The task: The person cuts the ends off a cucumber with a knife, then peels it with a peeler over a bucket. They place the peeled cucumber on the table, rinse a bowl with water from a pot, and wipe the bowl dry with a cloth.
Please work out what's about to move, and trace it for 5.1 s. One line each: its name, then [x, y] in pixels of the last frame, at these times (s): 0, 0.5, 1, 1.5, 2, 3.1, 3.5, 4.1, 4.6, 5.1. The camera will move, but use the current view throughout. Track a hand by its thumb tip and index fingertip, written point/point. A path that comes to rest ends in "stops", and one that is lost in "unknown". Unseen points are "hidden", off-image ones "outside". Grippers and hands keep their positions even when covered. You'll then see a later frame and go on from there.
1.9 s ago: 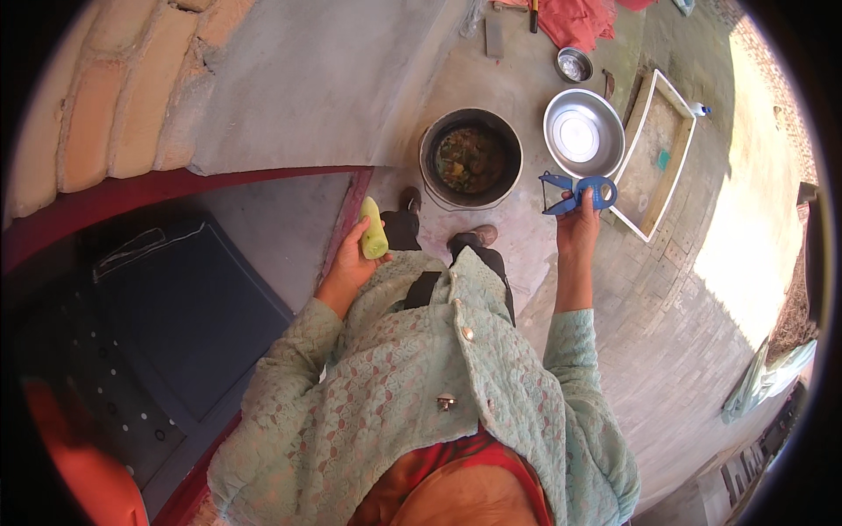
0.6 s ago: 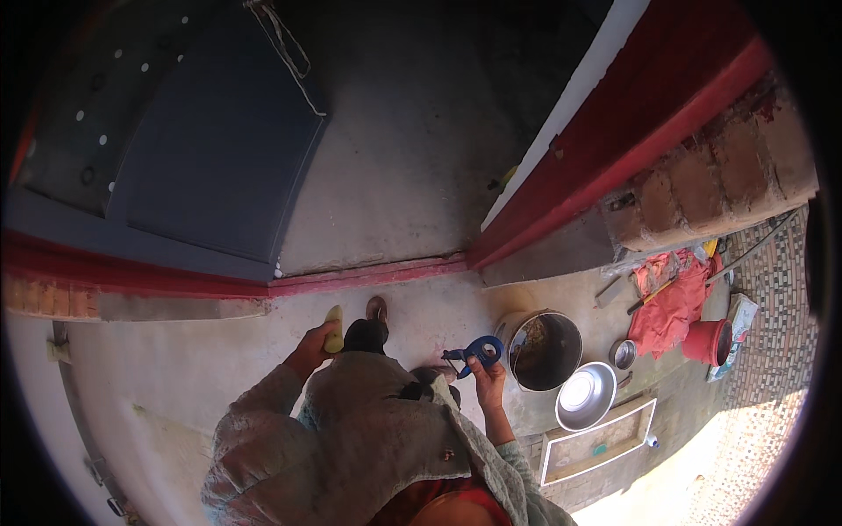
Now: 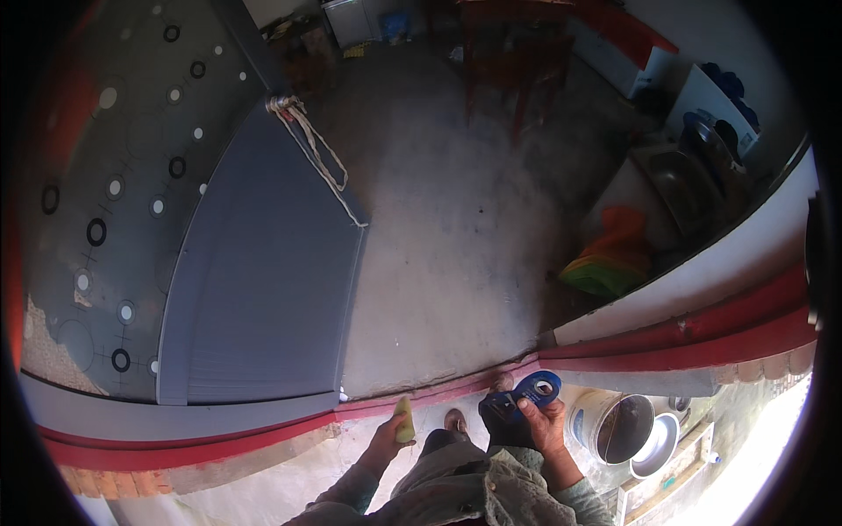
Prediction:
peeled cucumber piece: [404, 419] [374, 327] [367, 238] [413, 117] [389, 90] [357, 54] [356, 55] [339, 39] [331, 44] [321, 42]
blue vegetable peeler: [528, 393] [522, 226] [475, 106] [490, 67] [474, 28] [416, 11] [387, 3] [387, 3] outside [349, 2]
left hand: [400, 416]/[408, 415] [373, 323]/[381, 327] [365, 230]/[373, 238] [412, 112]/[418, 120] [387, 84]/[391, 93] [355, 50]/[359, 55] [354, 52]/[358, 57] [337, 37]/[340, 40] [328, 42]/[331, 45] [319, 40]/[323, 43]
right hand: [521, 402]/[522, 395] [520, 240]/[520, 242] [479, 120]/[478, 122] [497, 82]/[498, 83] [478, 35]/[479, 39] [421, 13]/[421, 16] [393, 5]/[392, 6] [392, 6]/[392, 8] outside/[356, 1] [354, 3]/[355, 4]

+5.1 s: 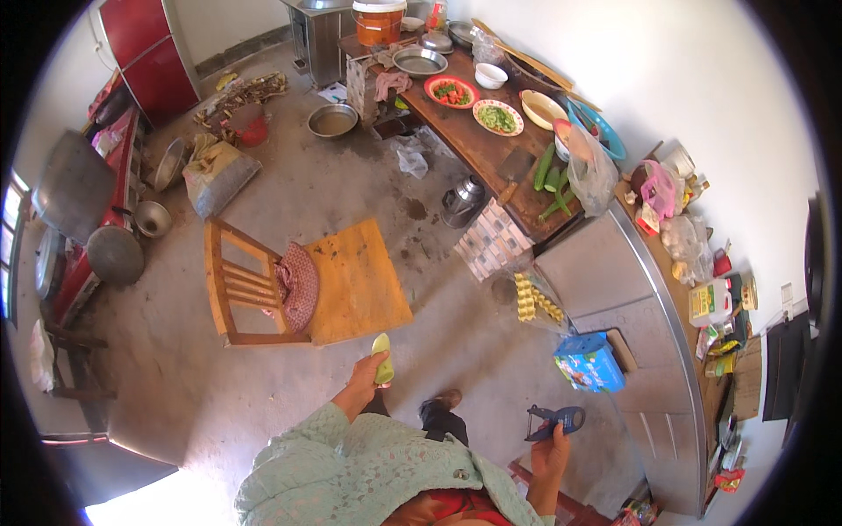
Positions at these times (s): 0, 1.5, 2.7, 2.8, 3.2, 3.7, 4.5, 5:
peeled cucumber piece: [383, 359] [438, 202] [473, 136] [475, 137] stops
blue vegetable peeler: [555, 421] [539, 188] [529, 154] [529, 154] [531, 150] [532, 142] stops
left hand: [385, 352]/[387, 357] [434, 206]/[431, 214] [470, 150]/[465, 140] [470, 151]/[468, 140] [472, 155]/[474, 141] [470, 153]/[466, 132] [458, 143]/[453, 132] [477, 126]/[473, 122]
right hand: [560, 424]/[562, 416] [537, 194]/[533, 195] [522, 160]/[530, 161] [523, 160]/[531, 161] [525, 158]/[540, 160] [518, 169]/[523, 167] [527, 226]/[527, 228] [530, 234]/[529, 235]

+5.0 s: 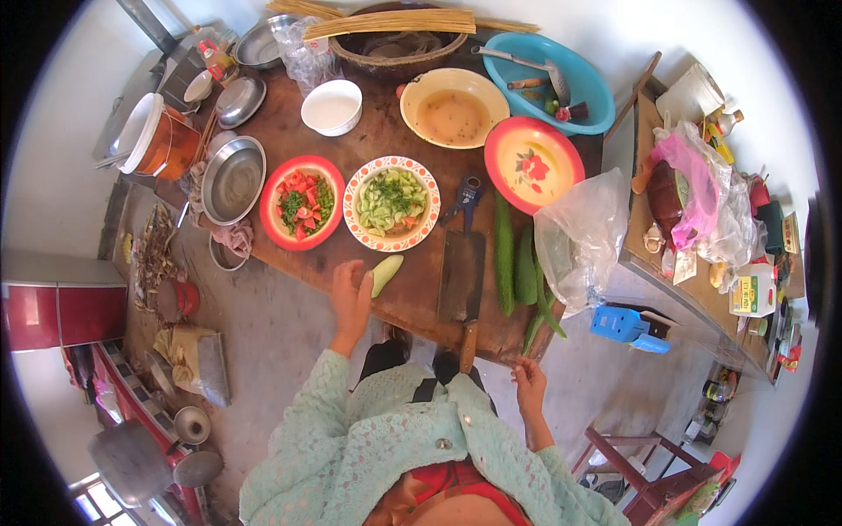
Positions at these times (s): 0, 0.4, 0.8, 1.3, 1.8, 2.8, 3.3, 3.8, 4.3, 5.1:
yellow enamel bowl: [454, 109] [454, 109] [448, 108] [432, 114] [409, 132] [446, 283] [495, 327] [574, 400] [604, 455] [614, 474]
left hand: [368, 275]/[359, 264] [416, 160]/[417, 164] [429, 136]/[429, 139] [409, 137]/[408, 137] [376, 167]/[378, 162] [382, 309]/[389, 299] [427, 330]/[435, 323] [501, 376]/[501, 372] [531, 371]/[540, 363] [504, 340]/[521, 331]
right hand: [518, 366]/[517, 360] [514, 385]/[514, 377] [509, 402]/[512, 393] [502, 400]/[503, 391] [498, 396]/[495, 389] [494, 345]/[479, 329] [491, 391]/[496, 372] [539, 444]/[546, 429] [560, 479]/[566, 469] [570, 490]/[574, 483]

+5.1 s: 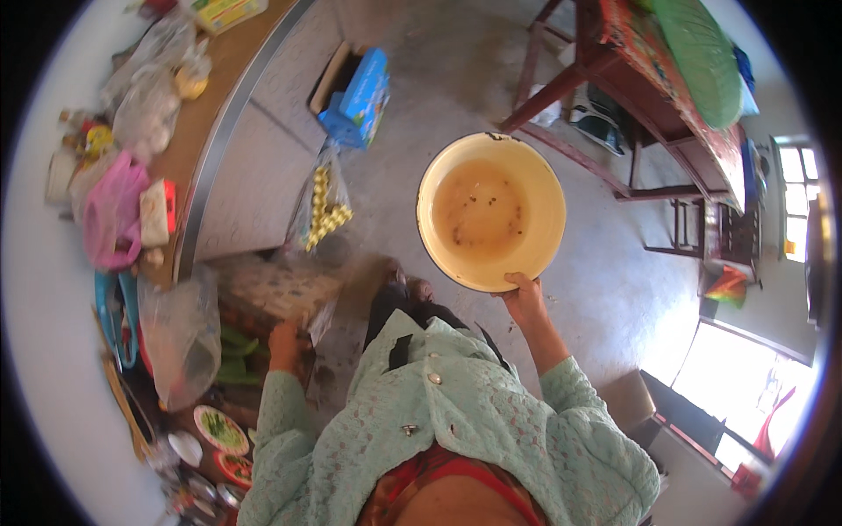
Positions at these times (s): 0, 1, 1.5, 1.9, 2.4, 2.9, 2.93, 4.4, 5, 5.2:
yellow enamel bowl: [491, 212] [653, 278] [694, 314] [699, 337] [707, 345] [716, 361] [716, 361] [726, 376] stops
left hand: [306, 348]/[299, 328] [450, 245]/[437, 239] [582, 203]/[576, 197] [666, 235]/[664, 230] [652, 239]/[648, 234] [689, 273]/[686, 271] [692, 275]/[689, 272] [725, 294]/[724, 293] [725, 314]/[724, 311] [732, 327]/[731, 326]
right hand: [510, 274]/[506, 258] [640, 314]/[641, 307] [684, 332]/[682, 330] [690, 348]/[687, 347] [701, 355]/[698, 353] [712, 365]/[709, 365] [712, 365]/[709, 365] [725, 376]/[722, 377] stops

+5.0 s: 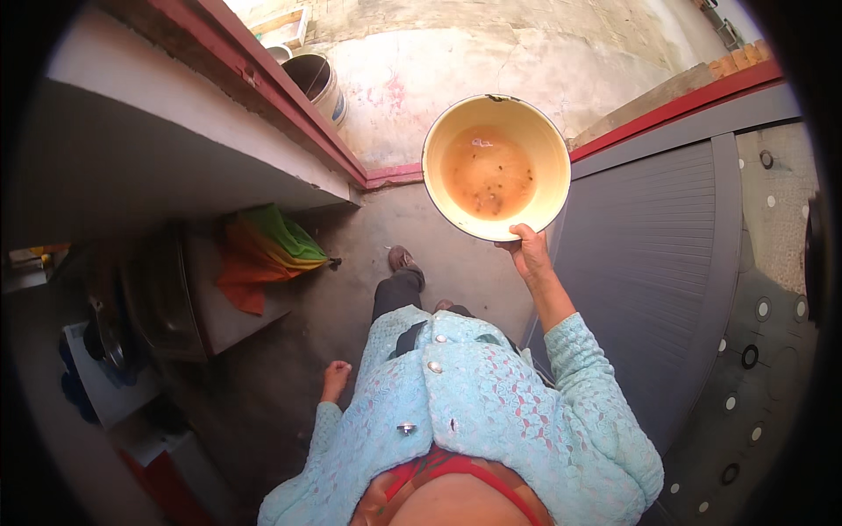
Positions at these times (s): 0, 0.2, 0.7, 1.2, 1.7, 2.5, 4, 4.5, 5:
yellow enamel bowl: [496, 167] [483, 125] [395, 45] [309, 14] [281, 16] [444, 99] [305, 365] [341, 444] outside
left hand: [350, 363]/[348, 363] [347, 297]/[344, 295] [366, 372]/[366, 373] [364, 356]/[366, 359] [373, 354]/[373, 357] [398, 360]/[399, 364] [470, 365]/[476, 361] [502, 363]/[506, 355] [487, 396]/[489, 390]
right hand: [514, 225]/[510, 211] [500, 177]/[496, 168] [416, 76]/[412, 72] [323, 25]/[344, 4] [318, 19]/outside [458, 106]/[452, 107] [317, 338]/[324, 346] [332, 421]/[338, 422] outside

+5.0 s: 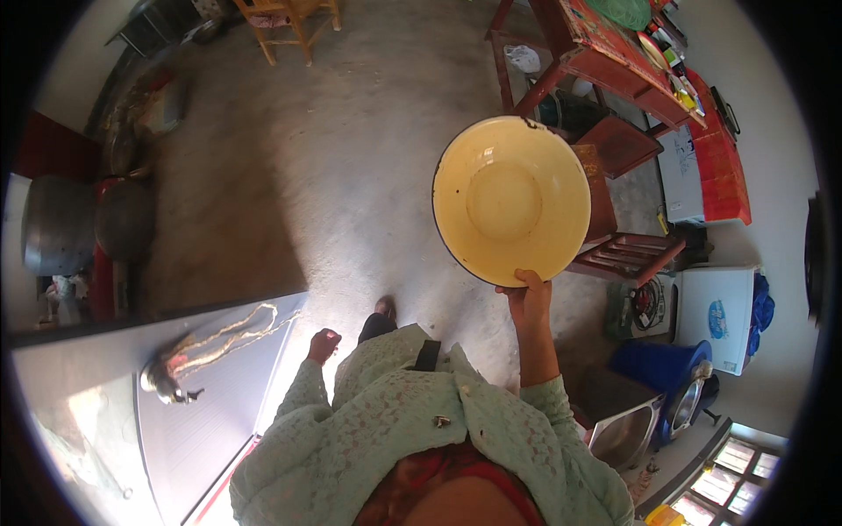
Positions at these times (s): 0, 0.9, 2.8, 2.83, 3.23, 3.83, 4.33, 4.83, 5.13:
yellow enamel bowl: [510, 201] [442, 83] [220, 27] [220, 27] [186, 27] [172, 26] [186, 10] outside outside
left hand: [340, 336]/[337, 339] [320, 302]/[319, 306] [206, 114]/[210, 120] [203, 102]/[206, 108] [174, 37]/[179, 48] [170, 35]/[173, 36] [177, 20]/[179, 21] [176, 8]/[178, 12] [175, 25]/[174, 27]
right hand: [522, 271]/[519, 253] [479, 117]/[471, 110] [237, 18]/[238, 22] [236, 19]/[237, 23] [204, 23]/[203, 28] [180, 21]/[182, 25] [194, 8]/[193, 14] outside/[198, 2] outside

